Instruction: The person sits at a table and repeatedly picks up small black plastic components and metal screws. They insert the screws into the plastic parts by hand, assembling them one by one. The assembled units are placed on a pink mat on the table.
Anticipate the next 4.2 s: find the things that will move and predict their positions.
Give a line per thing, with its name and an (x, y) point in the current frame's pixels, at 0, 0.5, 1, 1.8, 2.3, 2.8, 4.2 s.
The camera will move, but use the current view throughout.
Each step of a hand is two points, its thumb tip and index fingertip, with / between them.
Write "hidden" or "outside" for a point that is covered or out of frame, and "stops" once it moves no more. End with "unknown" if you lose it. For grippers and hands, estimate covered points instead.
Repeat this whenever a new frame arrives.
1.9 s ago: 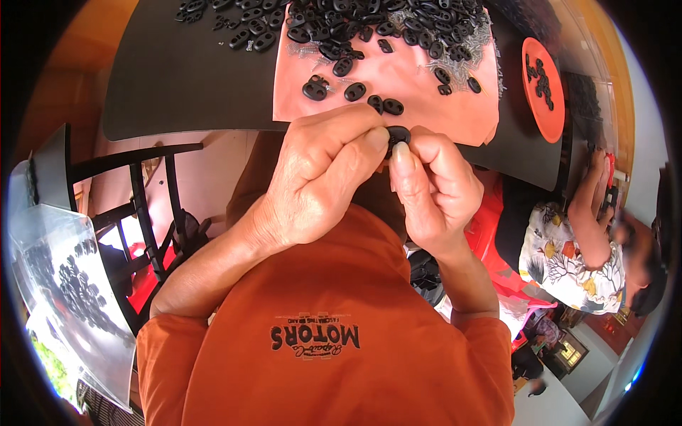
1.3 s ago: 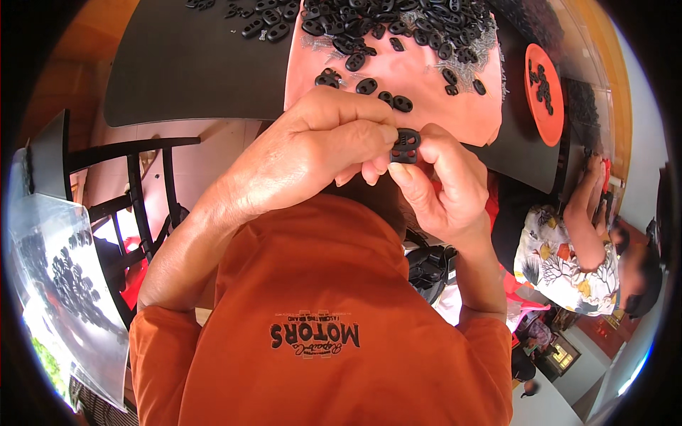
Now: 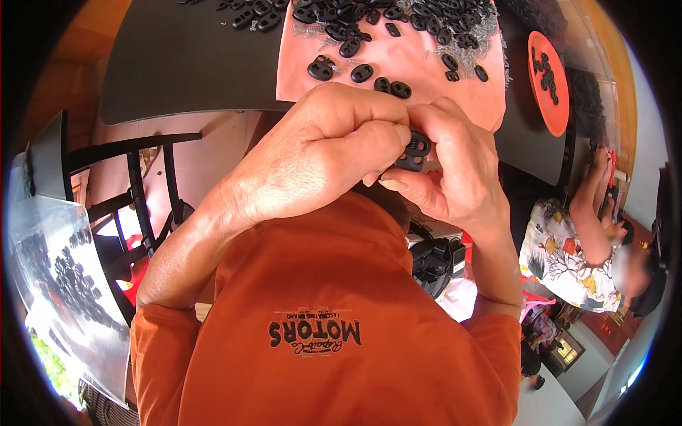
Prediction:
black oval two-hole plastic shell: (417, 145) (417, 154) (418, 144) (416, 129) (409, 119) (412, 109) (412, 119)
small black plastic insert: (410, 162) (411, 169) (414, 156) (410, 142) (406, 134) (407, 123) (411, 135)
left hand: (400, 134)/(395, 160) (387, 146)/(380, 170) (393, 133)/(380, 157) (399, 111)/(399, 143) (385, 106)/(387, 138) (395, 102)/(395, 129) (390, 119)/(407, 113)
right hand: (372, 174)/(409, 117) (369, 186)/(405, 134) (368, 173)/(410, 136) (383, 158)/(422, 117) (385, 150)/(416, 108) (416, 115)/(422, 123) (425, 126)/(427, 132)

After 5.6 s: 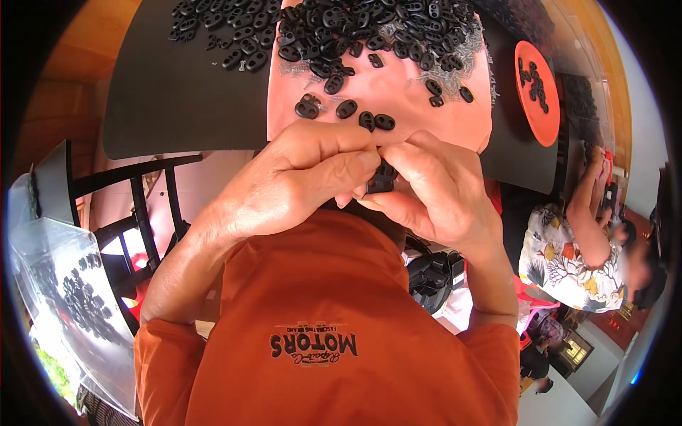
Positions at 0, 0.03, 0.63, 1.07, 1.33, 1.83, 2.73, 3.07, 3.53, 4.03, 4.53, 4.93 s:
black oval two-hole plastic shell: (385, 170) (384, 170) (377, 159) (379, 160) (381, 159) (376, 167) (380, 168) (384, 171) (383, 170) (388, 159) (399, 145) (403, 171)
small black plastic insert: (380, 185) (380, 185) (373, 173) hidden hidden hidden hidden (376, 184) (380, 188) (387, 170) (393, 157) (397, 184)
left hand: (377, 155)/(382, 177) (373, 157)/(381, 178) (354, 156)/(369, 170) (357, 158)/(358, 171) (355, 159)/(362, 177) (359, 161)/(359, 180) (364, 160)/(353, 189) (368, 165)/(356, 193) (371, 158)/(364, 188) (366, 149)/(350, 172) (390, 129)/(387, 151) (379, 167)/(383, 173)
right hand: (366, 199)/(389, 154) (366, 199)/(390, 157) (360, 186)/(385, 158) (371, 174)/(388, 176) (378, 176)/(388, 183) (365, 186)/(380, 188) (373, 187)/(388, 196) (368, 200)/(386, 186) (363, 206)/(387, 157) (359, 186)/(402, 159) (380, 197)/(410, 137) (387, 197)/(412, 161)

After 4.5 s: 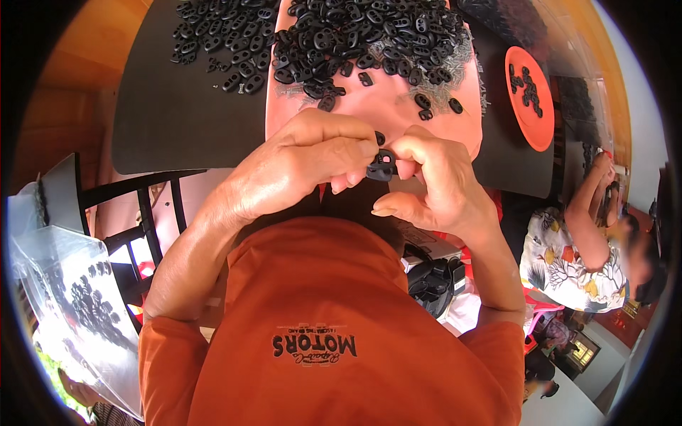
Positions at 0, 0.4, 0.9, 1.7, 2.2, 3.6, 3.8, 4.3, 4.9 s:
black oval two-hole plastic shell: (384, 162) (386, 187) (396, 155) (413, 137) (395, 124) (367, 140) (373, 155) (364, 125) (364, 132)
small black plastic insert: (378, 174) (381, 201) hidden hidden (393, 109) (369, 124) (372, 139) (400, 108) (377, 110)
left hand: (373, 149)/(373, 167) (363, 184)/(368, 189) (377, 147)/(375, 180) (387, 140)/(397, 156) (370, 119)/(383, 145) (349, 125)/(369, 138) (357, 146)/(366, 164) (348, 117)/(367, 130) (352, 115)/(364, 127)
right hand: (368, 210)/(393, 154) (372, 211)/(393, 178) (397, 173)/(405, 159) (423, 115)/(431, 122) (377, 156)/(403, 101) (383, 138)/(390, 145) (379, 135)/(392, 153) (411, 99)/(408, 127) (388, 105)/(391, 131)

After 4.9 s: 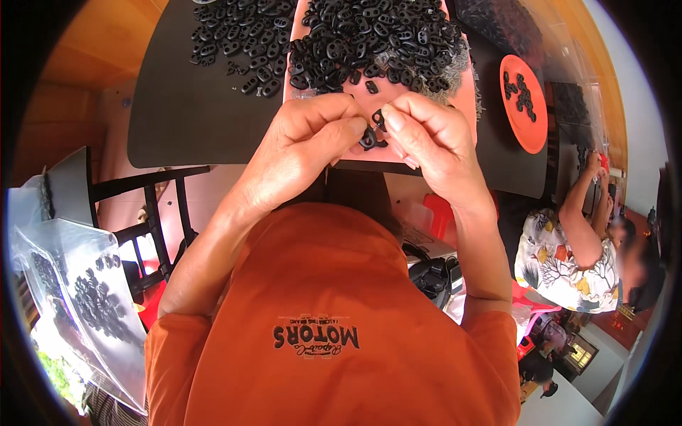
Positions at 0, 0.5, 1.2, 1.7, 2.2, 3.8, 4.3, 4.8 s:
black oval two-hole plastic shell: (367, 137) (364, 122) (362, 79) hidden hidden (397, 134) (412, 150) (406, 138)
small black plastic insert: (378, 118) (401, 105) (400, 89) hidden hidden (401, 94) stops
left hand: (356, 122)/(367, 133) (363, 107)/(367, 124) (354, 80)/(358, 89) (368, 153)/(366, 155) (365, 169)/(361, 173) (391, 119)/(393, 150) (400, 144)/(398, 162) (413, 142)/(412, 168)
right hand: (389, 114)/(391, 137) (410, 108)/(415, 119) (409, 101)/(412, 96) (393, 93)/(390, 78) (373, 111)/(360, 92) (405, 160)/(408, 129) (411, 153)/(417, 141) (406, 172)/(413, 141)

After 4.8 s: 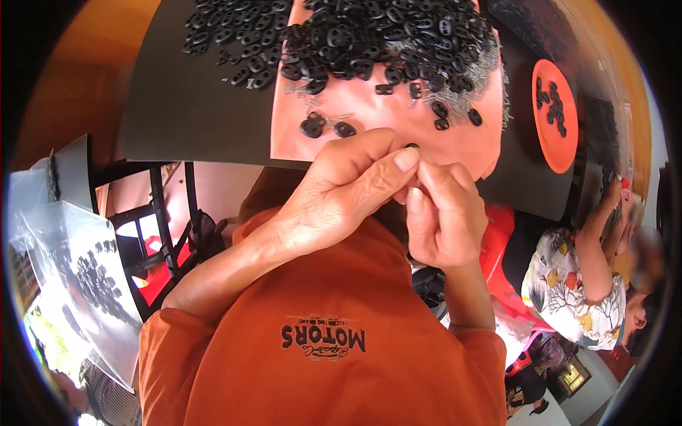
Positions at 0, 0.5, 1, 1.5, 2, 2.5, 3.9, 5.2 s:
black oval two-hole plastic shell: (411, 148) (397, 178) (367, 138) (338, 102) stops
small black plastic insert: (384, 89) (384, 89) (368, 78) (404, 162) (380, 186) (379, 159) hidden (355, 167)
left hand: (416, 157)/(414, 185) (381, 185)/(376, 193) (345, 93)/(328, 104) (399, 141)/(400, 169) (377, 159)/(371, 199) (361, 166)/(344, 170) (340, 176)/(340, 174) (342, 166)/(342, 167)
right hand: (409, 186)/(418, 154) (413, 169)/(409, 150) (402, 98)/(393, 81) (418, 161)/(417, 152) (376, 188)/(387, 170) (394, 157)/(400, 149) (431, 86)/(436, 71) (397, 99)/(395, 62)

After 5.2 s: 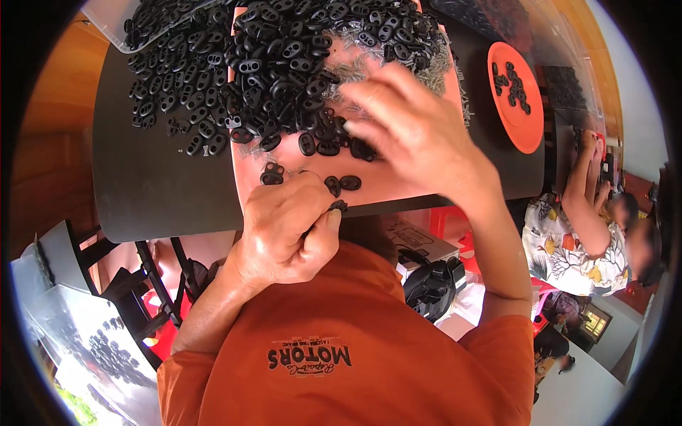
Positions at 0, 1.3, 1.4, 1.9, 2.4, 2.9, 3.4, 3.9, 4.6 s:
small black plastic insert: (338, 207) (336, 196) (341, 197) (345, 194) (367, 193) (361, 176) (361, 176) (358, 177) (361, 183)
small screw-like metal spring: hidden hidden hidden hidden (388, 110) (374, 164) (367, 168) hidden hidden
left hand: (325, 207)/(325, 209) (315, 202)/(320, 203) (323, 201)/(325, 203) (331, 198)/(329, 204) (346, 196)/(345, 204) (355, 184)/(347, 207) (356, 182)/(350, 206) (352, 185)/(341, 205) (352, 191)/(349, 205)
right hand: (363, 125)/(353, 90) (406, 98)/(405, 92) (395, 112)/(394, 104) (393, 104)/(392, 93) (394, 110)/(386, 99) (385, 153)/(380, 151) (374, 167)/(381, 170) (369, 172)/(380, 176) (373, 174)/(380, 173)

